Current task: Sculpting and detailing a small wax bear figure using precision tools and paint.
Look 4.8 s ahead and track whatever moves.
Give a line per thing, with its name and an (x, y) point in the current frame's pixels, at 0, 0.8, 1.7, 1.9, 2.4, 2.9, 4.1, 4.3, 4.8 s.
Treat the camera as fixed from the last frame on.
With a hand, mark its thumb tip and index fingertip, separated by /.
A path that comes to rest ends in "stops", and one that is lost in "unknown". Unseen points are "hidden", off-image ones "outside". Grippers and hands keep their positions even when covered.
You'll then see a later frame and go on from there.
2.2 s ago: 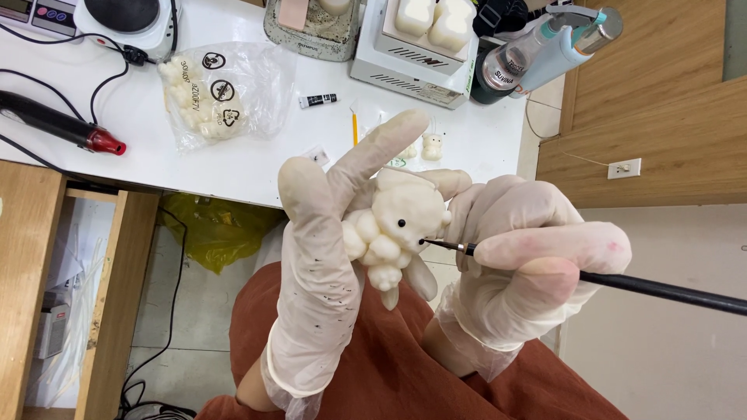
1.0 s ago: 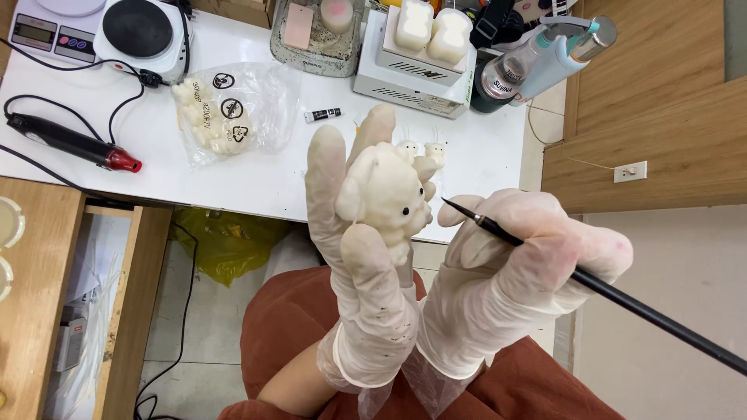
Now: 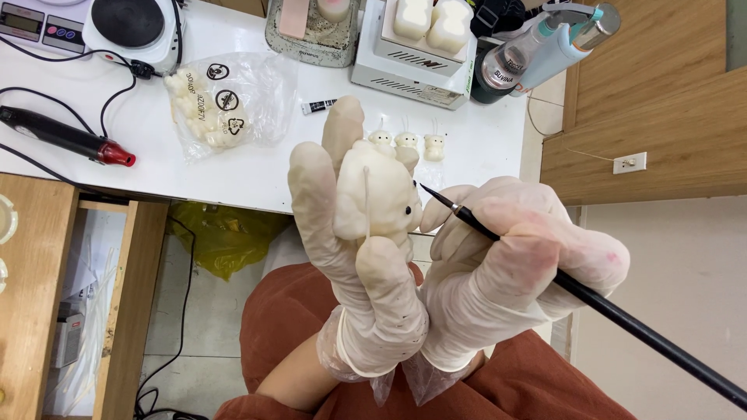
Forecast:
white wax bear figure: (377, 196) (381, 195) (378, 196) (377, 195) (376, 192) (376, 192) (389, 183) stops
thin black paintbrush: (581, 292) (580, 294) (578, 296) (578, 296) (577, 293) (575, 288) (578, 268) stops
left hand: (378, 257)/(302, 167) (383, 247)/(309, 169) (389, 246)/(305, 153) (390, 259)/(307, 163) (390, 259)/(305, 158) (381, 267)/(305, 156) (354, 209)/(338, 109) stops
right hand: (548, 244)/(527, 223) (537, 241)/(516, 221) (534, 245)/(516, 221) (529, 241)/(516, 224) (534, 233)/(523, 225) (535, 236)/(511, 223) (540, 235)/(511, 206) (537, 231)/(519, 210) (537, 227)/(521, 210)

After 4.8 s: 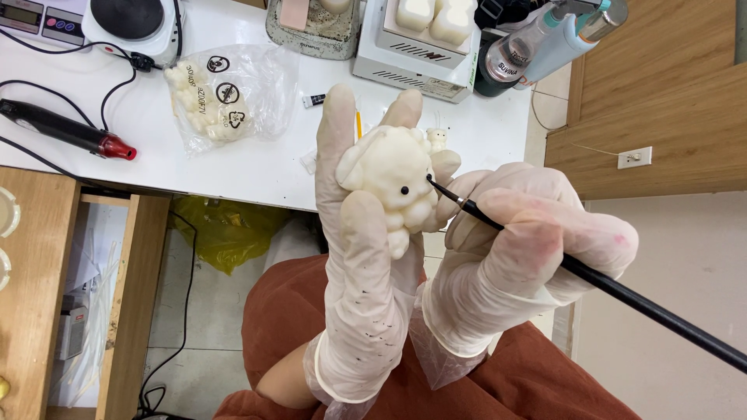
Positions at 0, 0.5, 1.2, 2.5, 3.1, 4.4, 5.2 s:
thin black paintbrush: (587, 274) (589, 270) (589, 269) (594, 258) stops
left hand: (356, 209)/(339, 106) (359, 207)/(344, 106) (357, 207)/(342, 103) (364, 210)/(350, 105) (363, 209)/(351, 103) (366, 208)/(353, 94) (360, 209)/(353, 104)
right hand: (545, 230)/(528, 211) (552, 229)/(529, 210) (560, 223)/(539, 214) (567, 222)/(536, 214) (567, 223)/(537, 215) (579, 221)/(550, 213) (577, 217)/(547, 214)

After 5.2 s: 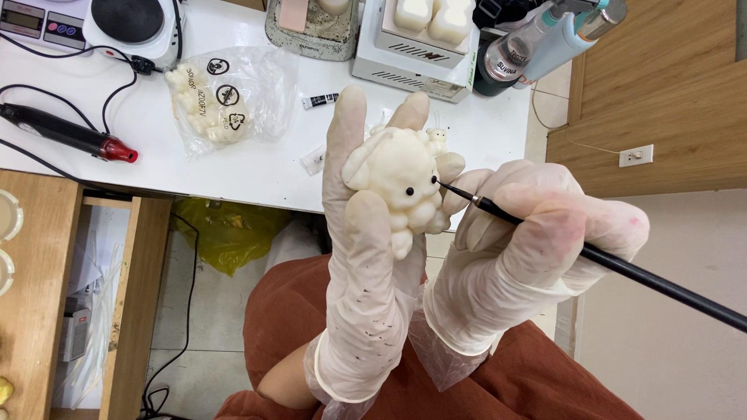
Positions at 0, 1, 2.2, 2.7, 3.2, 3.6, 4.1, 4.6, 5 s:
white wax bear figure: (397, 186) (399, 184) (391, 182) (396, 186) (401, 189) (402, 189) (394, 193) (388, 210) (386, 207)
thin black paintbrush: (593, 253) (599, 252) (589, 235) (580, 240) (585, 244) (585, 243) (590, 227) (553, 222) (537, 220)
left hand: (355, 211)/(350, 105) (358, 207)/(353, 91) (293, 155)/(396, 88) (295, 158)/(403, 100) (300, 162)/(406, 102) (302, 159)/(410, 96) (298, 162)/(405, 111) (304, 126)/(422, 122) (304, 133)/(414, 122)
right hand: (574, 217)/(545, 214) (582, 216)/(550, 212) (581, 206)/(524, 209) (575, 231)/(521, 211) (580, 233)/(535, 211) (581, 231)/(535, 210) (596, 206)/(535, 214) (550, 218)/(506, 213) (520, 224)/(492, 215)

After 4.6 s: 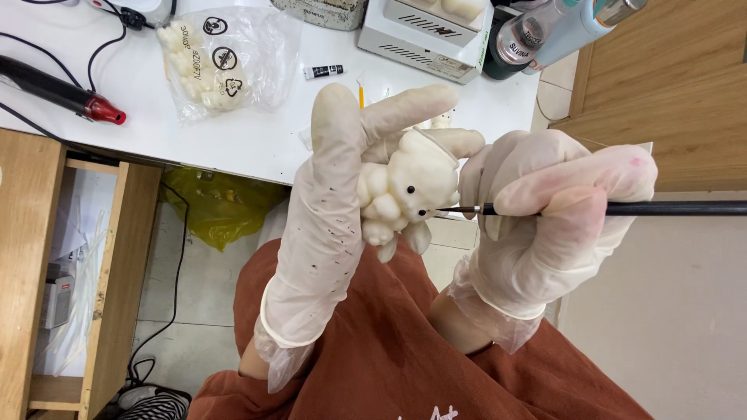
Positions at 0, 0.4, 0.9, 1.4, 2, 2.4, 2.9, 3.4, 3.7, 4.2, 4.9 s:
white wax bear figure: (404, 190) (402, 186) (406, 186) (408, 183) (408, 187) (408, 187) (408, 189) (411, 189) (411, 189) (400, 178) (362, 123)
thin black paintbrush: (593, 209) (575, 206) (578, 209) (581, 207) (582, 211) (581, 212) (583, 214) (591, 209) (594, 208) (606, 195) (651, 180)
left hand: (321, 84)/(443, 98) (322, 92)/(434, 97) (318, 80)/(442, 100) (326, 94)/(441, 97) (325, 98)/(439, 100) (332, 123)/(436, 101) (330, 117)/(440, 101) (336, 120)/(439, 104) (333, 115)/(437, 105) (319, 116)/(423, 95) (273, 100)/(331, 32)
right hand: (596, 204)/(534, 199) (564, 208)/(517, 201) (561, 212)/(526, 187) (565, 209)/(523, 199) (566, 215)/(529, 197) (565, 219)/(525, 198) (566, 223)/(523, 204) (574, 211)/(532, 200) (572, 212)/(521, 205) (577, 201)/(521, 197) (645, 168)/(573, 175)

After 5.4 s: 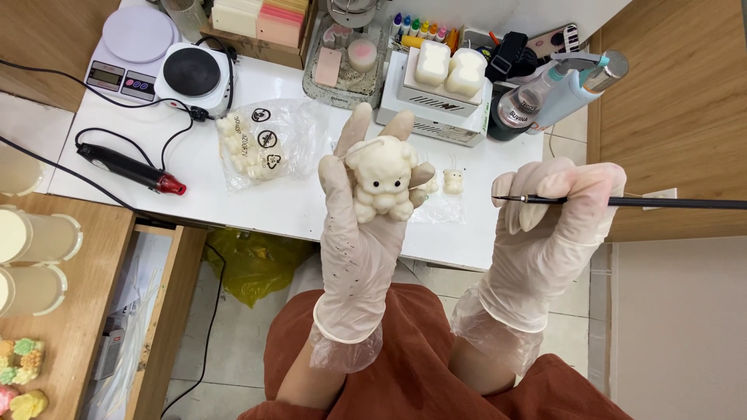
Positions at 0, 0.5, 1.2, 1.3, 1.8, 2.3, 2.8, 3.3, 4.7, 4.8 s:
white wax bear figure: (381, 178) (389, 181) (410, 194) (411, 194) (417, 199) stops
thin black paintbrush: (621, 202) (598, 253) (570, 287) (568, 290) (566, 286) (568, 282) (571, 294) (572, 296) (571, 279) (570, 275)
left hand: (317, 164)/(362, 110) (327, 170)/(367, 113) (346, 180)/(400, 122) (350, 179)/(402, 123) (353, 171)/(419, 132) (352, 176)/(418, 133) (349, 174)/(419, 132) (351, 174)/(418, 131) stops
right hand: (602, 182)/(555, 204) (561, 210)/(527, 217) (532, 268)/(509, 234) (531, 271)/(506, 237) (545, 273)/(525, 242) (544, 251)/(529, 234) (543, 261)/(511, 247) (534, 264)/(515, 247) (546, 249)/(530, 242) (546, 245)/(529, 239)

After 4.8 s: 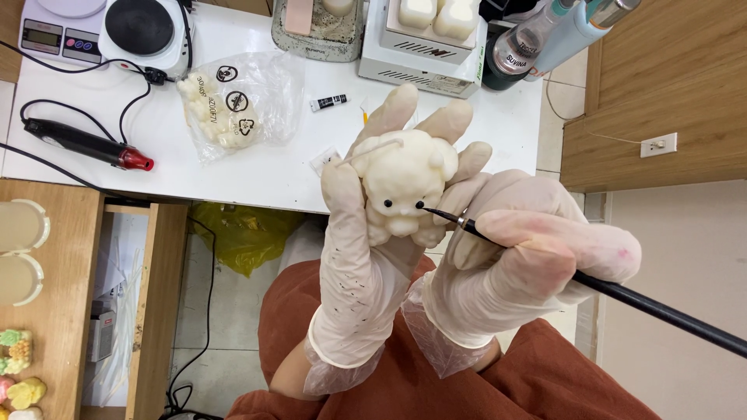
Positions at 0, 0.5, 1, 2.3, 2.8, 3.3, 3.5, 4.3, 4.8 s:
thin black paintbrush: (587, 280) (592, 271) (591, 272) (596, 269) (598, 243) (599, 239) stops
left hand: (317, 166)/(402, 94) (319, 166)/(404, 98) (319, 169)/(401, 98) (318, 170)/(403, 102) (333, 166)/(423, 113) (338, 169)/(426, 126) (333, 160)/(426, 123) (336, 168)/(427, 126) (334, 167)/(427, 125)
right hand: (560, 249)/(535, 230) (579, 258)/(531, 232) (574, 242)/(543, 230) (581, 251)/(529, 234) (605, 237)/(536, 223) (602, 226)/(532, 222) (604, 224)/(533, 223) (597, 218)/(529, 221) (597, 215)/(529, 224)

